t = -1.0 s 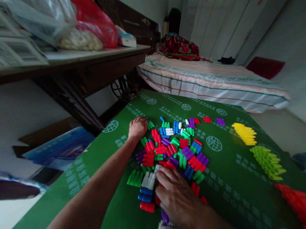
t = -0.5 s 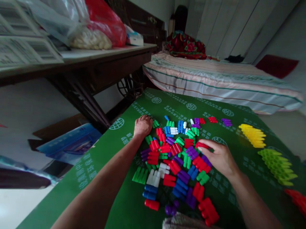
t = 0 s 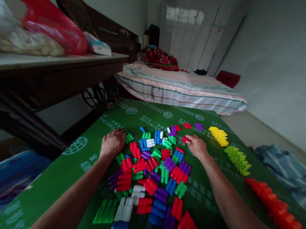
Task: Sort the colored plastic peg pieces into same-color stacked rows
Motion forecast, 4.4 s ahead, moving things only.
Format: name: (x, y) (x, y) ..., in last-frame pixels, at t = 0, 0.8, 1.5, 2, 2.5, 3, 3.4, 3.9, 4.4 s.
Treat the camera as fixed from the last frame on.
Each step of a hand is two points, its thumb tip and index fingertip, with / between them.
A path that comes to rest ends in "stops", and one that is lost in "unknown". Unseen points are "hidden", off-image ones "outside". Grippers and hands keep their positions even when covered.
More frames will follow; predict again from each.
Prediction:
red peg piece: (186, 140) (188, 130) (189, 129) (190, 132) (189, 130) (189, 128) stops
right hand: (188, 141)/(186, 136) (191, 133)/(187, 130) (188, 131)/(190, 133) (189, 135)/(189, 135) (188, 133)/(191, 131) (186, 131)/(191, 131) (186, 130)/(192, 130) (186, 129)/(192, 130) (177, 145)/(179, 144)

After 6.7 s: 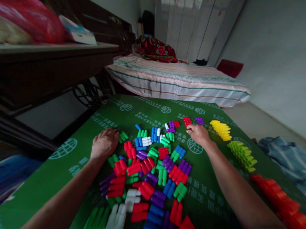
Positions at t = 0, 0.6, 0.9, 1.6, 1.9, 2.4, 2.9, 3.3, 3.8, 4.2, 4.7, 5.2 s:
red three-peg piece: (164, 153) (166, 152) (190, 137) (191, 132) stops
red three-peg piece: (147, 165) (147, 165) (147, 165) (147, 165) (147, 165) (147, 165) (147, 165) (148, 166) (177, 150) (192, 149) (191, 146) (191, 145)
right hand: (188, 132)/(187, 131) (167, 151)/(168, 151) (190, 136)/(193, 142) (189, 135)/(194, 136) (188, 133)/(194, 134) (188, 132)/(194, 134) (192, 131)/(194, 132) (152, 164)/(149, 163) (179, 153)/(170, 149) (197, 152)/(188, 148) (195, 151)/(189, 144) (191, 148)/(191, 145)

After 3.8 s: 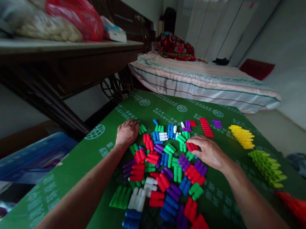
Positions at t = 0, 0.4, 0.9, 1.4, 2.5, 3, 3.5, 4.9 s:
red three-peg piece: (192, 147) (208, 149) (207, 147) (206, 145) (203, 119) stops
red two-peg piece: (193, 123) (193, 123) (193, 123) (193, 123) (193, 123) (193, 123) (191, 121) (193, 130)
right hand: (195, 151)/(186, 146) (213, 153)/(204, 147) (211, 152)/(204, 144) (207, 148)/(206, 146) (203, 121)/(202, 119) (202, 120)/(203, 118) (191, 123)/(191, 123) (201, 118)/(202, 118)

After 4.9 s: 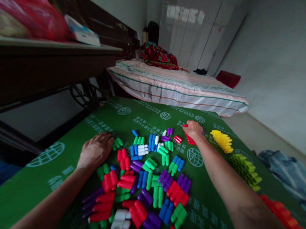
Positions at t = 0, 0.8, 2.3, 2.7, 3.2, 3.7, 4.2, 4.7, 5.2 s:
red two-peg piece: (178, 139) (177, 140) (188, 127) (187, 127) (187, 129) (187, 129) hidden hidden hidden
small red peg piece: (128, 204) (128, 204) (128, 204) (128, 204) (128, 204) (128, 204) (128, 204) (132, 209) (198, 170)
left hand: (111, 139)/(110, 136) (112, 138)/(111, 135) (112, 139)/(111, 136) (112, 139)/(111, 136) (113, 140)/(113, 137) (118, 144)/(115, 139) (96, 168)/(97, 161) (83, 191)/(90, 177) (84, 185)/(89, 172)
right hand: (185, 127)/(186, 127) (178, 142)/(177, 141) (187, 133)/(191, 127) (188, 132)/(193, 127) (195, 148)/(195, 144) (195, 213)/(193, 200) (134, 217)/(130, 213) (136, 215)/(131, 215) (202, 174)/(195, 172)

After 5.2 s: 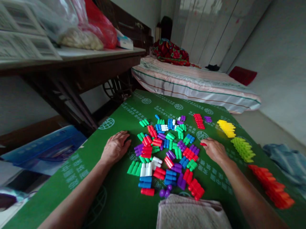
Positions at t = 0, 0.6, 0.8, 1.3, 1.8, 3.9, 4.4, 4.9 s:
small red peg piece: (203, 144) (204, 147) (203, 147) (200, 137) (203, 135) (200, 122) (200, 123) (202, 128)
right hand: (206, 146)/(201, 145) (204, 147)/(202, 146) (204, 147)/(202, 147) (199, 137)/(198, 138) (200, 135)/(201, 133) (197, 121)/(203, 114) (197, 121)/(204, 114) (198, 128)/(197, 127)

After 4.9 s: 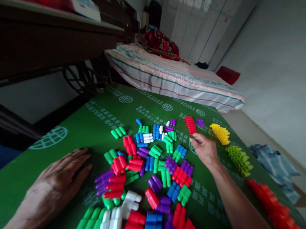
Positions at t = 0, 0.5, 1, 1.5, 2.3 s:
red four-peg piece: (115, 186) (115, 186) (115, 186) (114, 193) (201, 172)
right hand: (192, 139)/(191, 136) (140, 197)/(136, 196) (158, 194)/(148, 186) (111, 204)/(118, 187) (202, 177)/(200, 167)

